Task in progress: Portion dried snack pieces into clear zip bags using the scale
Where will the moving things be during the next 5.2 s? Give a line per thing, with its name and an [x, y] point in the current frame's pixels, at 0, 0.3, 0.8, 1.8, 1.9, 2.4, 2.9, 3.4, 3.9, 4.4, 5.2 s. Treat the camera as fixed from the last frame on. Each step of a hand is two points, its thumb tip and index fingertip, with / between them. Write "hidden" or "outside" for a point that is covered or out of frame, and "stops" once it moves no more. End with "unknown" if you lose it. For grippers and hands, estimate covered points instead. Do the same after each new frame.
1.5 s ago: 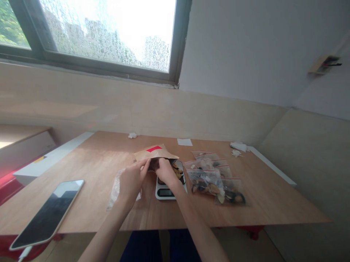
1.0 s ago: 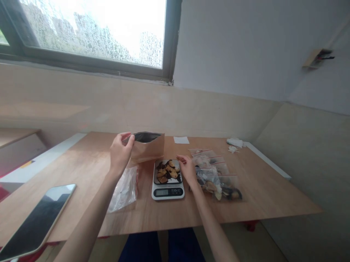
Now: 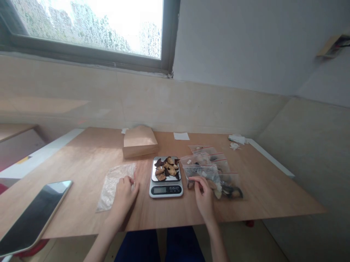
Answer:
clear zip bag: [115, 186] [117, 188] [145, 203] [142, 173] [141, 174] [141, 174] [139, 174] [138, 174] [138, 174] [138, 173] [135, 174]
portion of dried snack pieces: [167, 168] [167, 168] [167, 168] [167, 168] [167, 168] [167, 168] [167, 168] [167, 168] [167, 168] [156, 171] [138, 177]
left hand: [137, 181]/[132, 184] [134, 184]/[132, 190] [135, 198]/[135, 207] [140, 166]/[142, 170] [140, 166]/[143, 169] [139, 167]/[143, 166] [138, 167]/[142, 167] [136, 167]/[141, 166] [134, 167]/[140, 168] [136, 167]/[141, 167] [132, 168]/[138, 165]
right hand: [196, 181]/[190, 180] [187, 187]/[181, 187] [157, 194]/[156, 195] [171, 169]/[173, 166] [172, 169]/[173, 166] [178, 164]/[176, 163] [152, 167]/[148, 162] [157, 179]/[153, 173] [161, 176]/[157, 178] [152, 157]/[148, 158] [156, 173]/[155, 163]

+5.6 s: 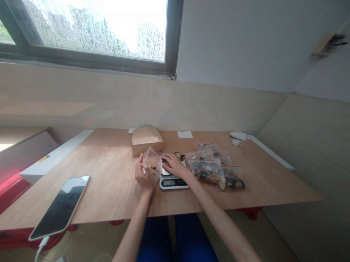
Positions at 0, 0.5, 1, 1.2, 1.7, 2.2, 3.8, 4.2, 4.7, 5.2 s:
left hand: [144, 164]/[149, 164] [143, 164]/[144, 157] [144, 163]/[147, 158] [144, 163]/[147, 159] [144, 163]/[148, 159] [145, 163]/[149, 161] [145, 163]/[149, 166] stops
right hand: [163, 165]/[161, 158] [163, 159]/[165, 159] [158, 144]/[157, 147] [155, 149]/[153, 151] [166, 163]/[162, 164] [164, 157]/[159, 156] unknown

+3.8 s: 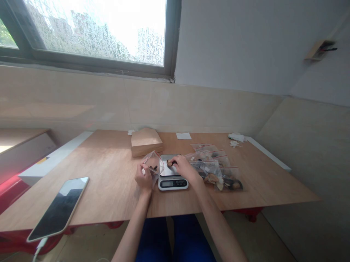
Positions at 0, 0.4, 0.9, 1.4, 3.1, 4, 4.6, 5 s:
clear zip bag: [151, 167] [152, 167] [152, 167] [151, 167] [154, 175] [175, 191] [178, 190] [176, 193]
portion of dried snack pieces: [153, 169] [153, 169] [153, 168] [152, 167] [155, 177] [175, 195] [177, 196] [175, 199]

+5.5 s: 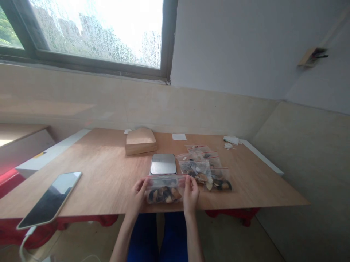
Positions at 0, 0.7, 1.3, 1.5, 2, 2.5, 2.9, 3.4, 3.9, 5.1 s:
clear zip bag: [165, 190] [162, 190] [157, 191] [158, 192] [158, 193] [159, 193] [159, 194] [159, 194] [160, 194] [199, 180]
portion of dried snack pieces: [164, 195] [161, 195] [157, 197] [158, 197] [158, 198] [158, 198] [159, 199] [159, 199] hidden [196, 186]
left hand: [149, 179]/[153, 179] [149, 180]/[150, 180] [149, 182]/[149, 181] [149, 182]/[149, 181] [153, 184]/[153, 183] [153, 183]/[153, 182] [158, 186]/[160, 186] [159, 186]/[161, 185] [160, 186]/[161, 185] [127, 140]/[122, 143]
right hand: [188, 176]/[183, 178] [180, 177]/[177, 180] [171, 180]/[170, 180] [172, 180]/[171, 181] [169, 182]/[167, 182] [169, 181]/[167, 182] [163, 185]/[163, 186] [162, 185]/[162, 186] [162, 183]/[162, 186] [209, 171]/[215, 170]

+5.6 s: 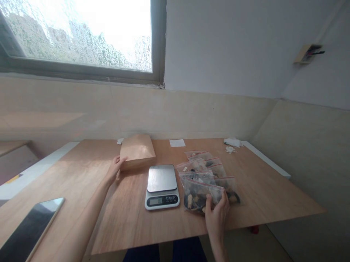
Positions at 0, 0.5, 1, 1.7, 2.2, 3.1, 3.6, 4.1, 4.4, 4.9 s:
clear zip bag: [201, 197] [201, 196] [201, 196] [202, 197] [203, 199] [160, 204] [135, 209] [151, 226] [158, 217] [158, 217]
portion of dried snack pieces: [197, 203] [198, 202] [197, 201] [198, 201] [200, 204] [164, 212] hidden hidden hidden [160, 214]
left hand: [127, 157]/[124, 156] [129, 166]/[117, 157] [129, 172]/[128, 168] [119, 179]/[114, 172] [115, 190]/[111, 183] [150, 202]/[154, 207] [139, 210]/[144, 212] [157, 222]/[159, 228] [159, 218]/[153, 237] [133, 213]/[135, 230]
right hand: [210, 195]/[222, 187] [211, 196]/[217, 189] [211, 196]/[216, 190] [214, 194]/[216, 190] [219, 195]/[220, 198] [174, 205]/[169, 204] [144, 218]/[145, 227] [155, 210]/[155, 225] [158, 208]/[159, 220] [178, 200]/[176, 212]

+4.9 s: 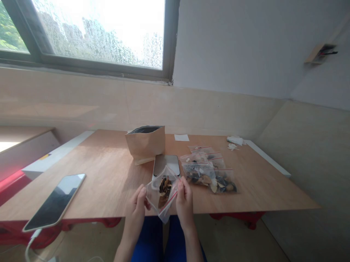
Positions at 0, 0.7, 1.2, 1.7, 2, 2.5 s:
clear zip bag: [163, 192] [164, 185] [152, 166] [152, 167] [153, 168] [153, 170]
portion of dried snack pieces: [165, 190] [160, 186] [149, 171] stops
left hand: [143, 186]/[144, 200] [157, 178]/[163, 178] [143, 162]/[148, 161] unknown
right hand: [180, 181]/[178, 190] [179, 180]/[177, 184] [156, 164]/[148, 163] [146, 163]/[144, 162] [146, 167]/[143, 167] [147, 170]/[142, 167]

